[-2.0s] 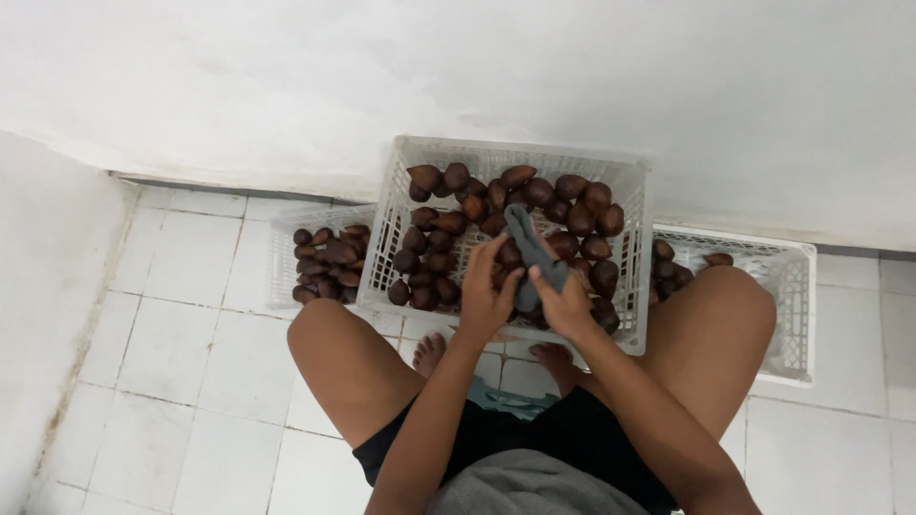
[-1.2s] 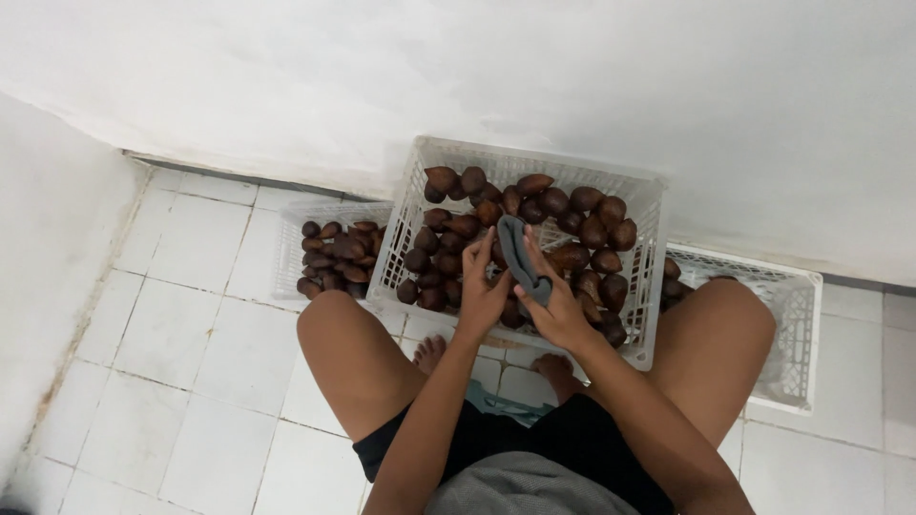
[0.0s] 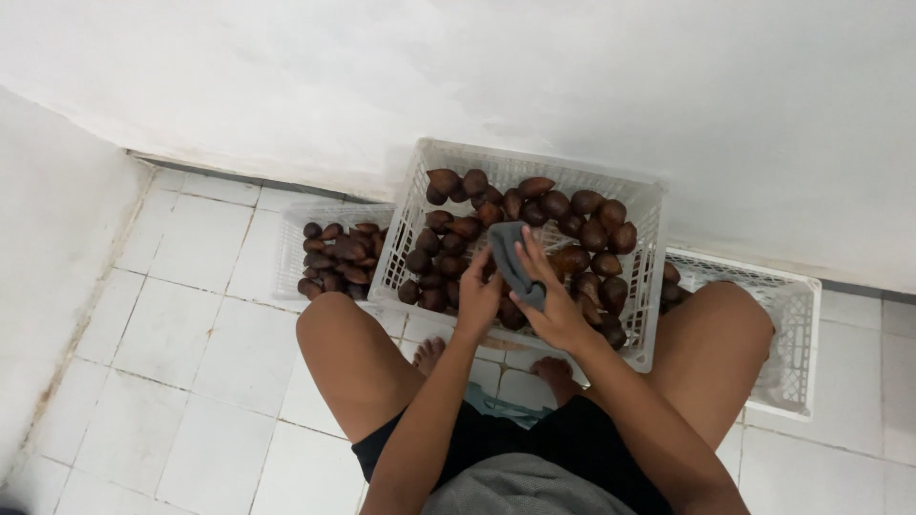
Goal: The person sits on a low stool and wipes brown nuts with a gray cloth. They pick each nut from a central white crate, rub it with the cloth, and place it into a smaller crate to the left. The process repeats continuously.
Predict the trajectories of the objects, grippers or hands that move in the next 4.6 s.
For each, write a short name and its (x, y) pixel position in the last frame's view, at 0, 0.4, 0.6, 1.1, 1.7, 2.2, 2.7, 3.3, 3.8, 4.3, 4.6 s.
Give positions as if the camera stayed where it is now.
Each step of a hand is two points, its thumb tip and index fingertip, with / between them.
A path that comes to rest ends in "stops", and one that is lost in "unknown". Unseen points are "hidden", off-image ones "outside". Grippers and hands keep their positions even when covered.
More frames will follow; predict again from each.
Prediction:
gray cloth: (514, 262) (534, 260) (524, 258) (516, 261) (518, 259) (541, 265) (538, 263) (521, 263) stops
brown pointed nut: (492, 262) (511, 254) (501, 266) (491, 270) (493, 272) (515, 262) (517, 264) (493, 270) (504, 271) stops
left hand: (505, 259)/(502, 235) (514, 264)/(510, 237) (512, 262)/(514, 234) (509, 266)/(505, 236) (514, 270)/(511, 241) (522, 272)/(515, 244) (536, 271)/(520, 258) (507, 266)/(505, 261) (509, 257)/(501, 250) (513, 262)/(512, 268) (514, 264)/(510, 246)
right hand: (512, 284)/(517, 235) (534, 261)/(524, 243) (525, 276)/(532, 231) (516, 284)/(522, 235) (517, 280)/(524, 232) (530, 257)/(533, 262) (533, 250)/(534, 283) (521, 275)/(517, 242) (525, 270)/(528, 245) stops

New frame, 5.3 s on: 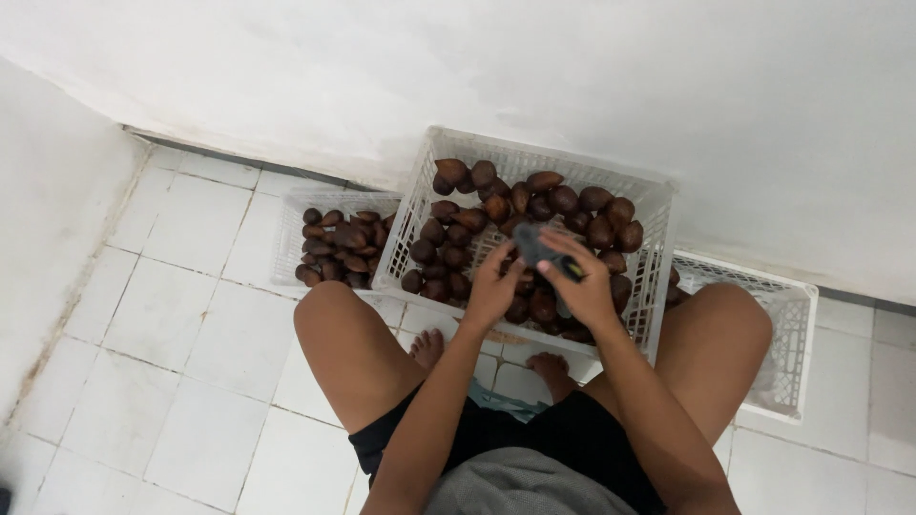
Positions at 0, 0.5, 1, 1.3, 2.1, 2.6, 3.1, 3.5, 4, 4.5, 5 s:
gray cloth: (535, 249) (535, 255) (571, 251) (566, 250) (388, 203) (275, 197) (337, 231) (342, 234) (336, 227) (332, 138) (598, 219)
brown pointed nut: (511, 260) (510, 259) (521, 246) (524, 239) (363, 221) (268, 185) hidden hidden hidden hidden hidden
left hand: (526, 252)/(523, 235) (517, 251)/(518, 239) (505, 243)/(507, 235) (509, 240)/(510, 237) (376, 246)/(343, 218) (187, 228)/(180, 224) (181, 215)/(175, 210) (173, 213)/(171, 209) (188, 209)/(187, 204) (242, 154)/(274, 164) (404, 197)/(404, 191)
right hand: (536, 260)/(539, 236) (541, 264)/(541, 248) (580, 239)/(589, 224) (582, 234)/(584, 225) (348, 223)/(379, 204) (257, 179)/(290, 180) (308, 237)/(341, 238) (328, 225)/(354, 237) (321, 225)/(350, 229) (322, 125)/(352, 115) (598, 213)/(619, 198)

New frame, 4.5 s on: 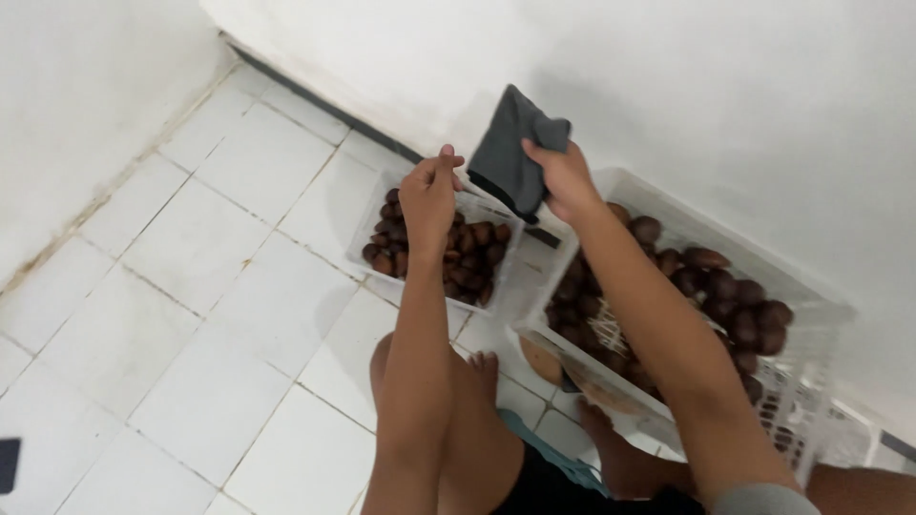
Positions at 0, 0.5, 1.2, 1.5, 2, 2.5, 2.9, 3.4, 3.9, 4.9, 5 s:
gray cloth: (512, 150) (776, 330) (820, 364) (811, 362) (793, 365) (789, 362) (791, 360) (793, 355) (793, 356) (777, 354) (779, 354)
reddish-brown pointed nut: (612, 275) (612, 275) (612, 275) (612, 275) (612, 275) (612, 275) (612, 275) (612, 275) (612, 275) (626, 293) (632, 293)
left hand: (446, 145)/(463, 163) (574, 238)/(571, 231) (645, 329)/(653, 328) (636, 326)/(656, 345) (629, 354)/(647, 344) (632, 345)/(634, 326) (579, 283)/(580, 262) (566, 276)/(579, 257) (573, 270)/(577, 257) (609, 276)/(603, 279) (609, 284)/(612, 277)
right hand: (519, 137)/(537, 132) (790, 328)/(798, 314) (845, 364)/(847, 358) (834, 360)/(835, 355) (817, 363)/(821, 357) (810, 360)/(814, 353) (814, 358)/(816, 352) (817, 353)/(820, 350) (815, 352)/(821, 351) (805, 349)/(808, 346) (804, 350)/(810, 347)

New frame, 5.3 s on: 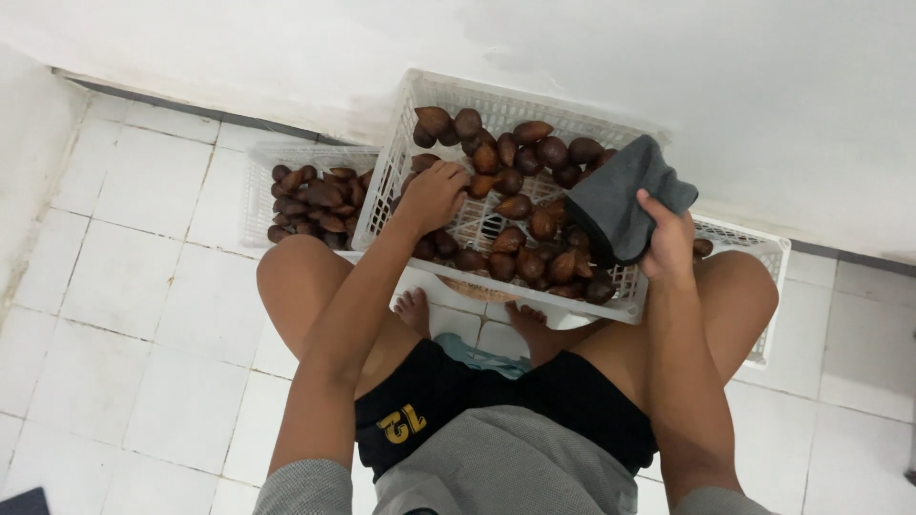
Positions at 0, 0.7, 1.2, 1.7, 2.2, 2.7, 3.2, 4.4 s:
gray cloth: (625, 197) (622, 194) (584, 199) (538, 223) (536, 216) (547, 216) (555, 219) (546, 211)
reddish-brown pointed nut: (481, 185) (487, 164) (520, 196) (506, 210) (514, 207) (523, 211) (534, 216) (510, 207)
left hand: (463, 193)/(463, 184) (491, 187)/(492, 181) (506, 189)/(508, 176) (517, 211)/(508, 205) (527, 215)/(518, 187) (533, 224)/(522, 191) (542, 233)/(533, 194) (501, 215)/(503, 185)
right hand: (637, 186)/(655, 182) (631, 182)/(647, 179) (604, 186)/(606, 184) (535, 214)/(530, 200) (542, 214)/(534, 190) (554, 217)/(552, 201) (556, 190)/(566, 199) (556, 202)/(570, 197)

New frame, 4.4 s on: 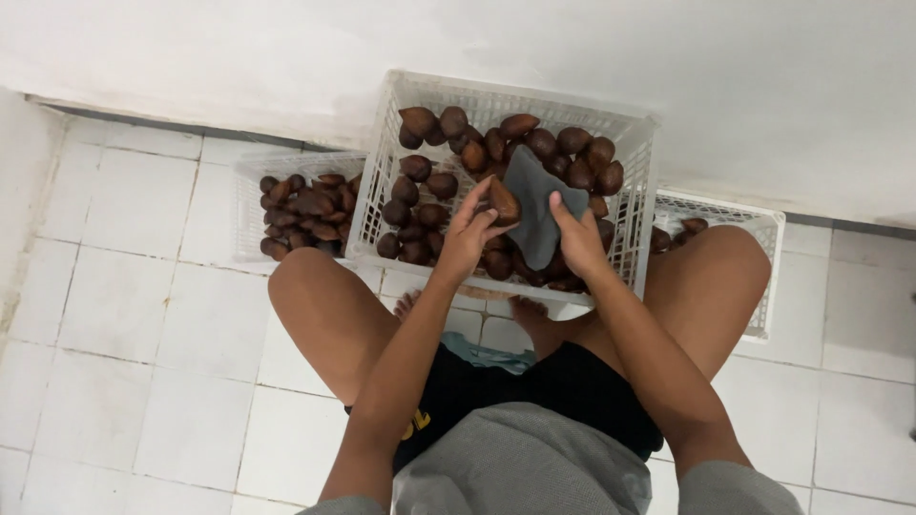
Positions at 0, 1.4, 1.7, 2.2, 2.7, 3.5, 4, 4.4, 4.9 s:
gray cloth: (538, 203) (500, 205) (528, 208) (511, 201) (502, 206) (540, 212) (526, 210) (507, 207) (536, 225)
reddish-brown pointed nut: (502, 202) hidden (498, 200) (482, 208) (474, 216) (515, 211) (506, 219) (516, 220) (527, 222)
left hand: (494, 210)/(493, 180) (496, 204)/(497, 185) (490, 206)/(494, 184) (497, 204)/(495, 184) (500, 211)/(493, 184) (514, 214)/(506, 197) (517, 222)/(514, 217) (512, 217)/(514, 203) (522, 230)/(529, 209)
right hand: (548, 193)/(561, 186) (506, 232)/(500, 189) (536, 199)/(525, 204) (511, 219)/(512, 179) (510, 230)/(507, 189) (549, 193)/(549, 190) (519, 216)/(523, 184) (510, 233)/(501, 191) (536, 193)/(535, 198)

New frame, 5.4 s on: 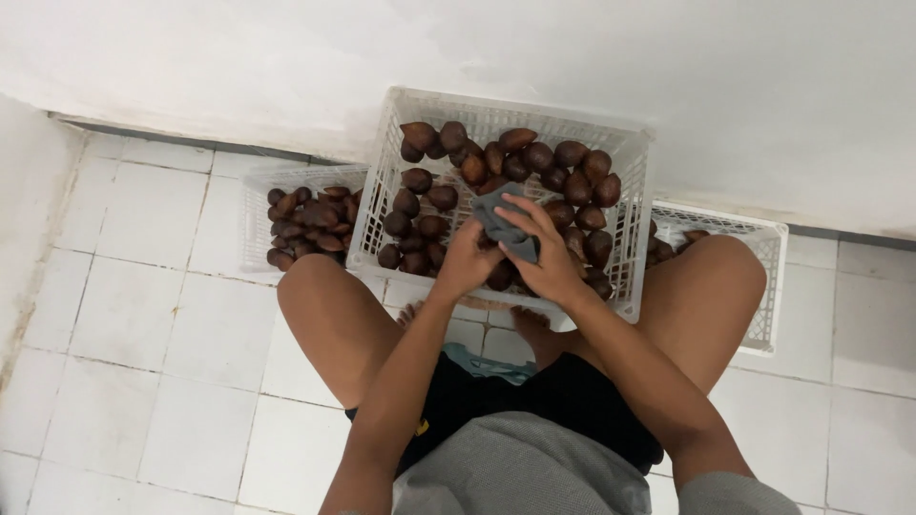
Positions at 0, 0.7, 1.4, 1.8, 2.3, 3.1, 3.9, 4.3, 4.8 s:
gray cloth: (504, 219) (504, 217) (511, 220) (529, 235) (502, 216) (534, 231) (532, 234) (498, 215) (528, 218)
reddish-brown pointed nut: (485, 237) (483, 238) (489, 238) (515, 239) (473, 230) (511, 222) (513, 224) (474, 227) (493, 217)
left hand: (514, 235)/(519, 223) (501, 235)/(508, 231) (508, 231)/(505, 231) (519, 245)/(521, 231) (489, 227)/(480, 217) (499, 225)/(500, 210) (514, 236)/(507, 208) (487, 222)/(491, 204) (488, 224)/(492, 208)
right hand: (500, 237)/(493, 202) (501, 239)/(494, 202) (509, 224)/(503, 207) (516, 209)/(535, 214) (500, 241)/(494, 201) (550, 200)/(547, 205) (539, 203)/(534, 208) (497, 243)/(490, 200) (539, 214)/(537, 202)

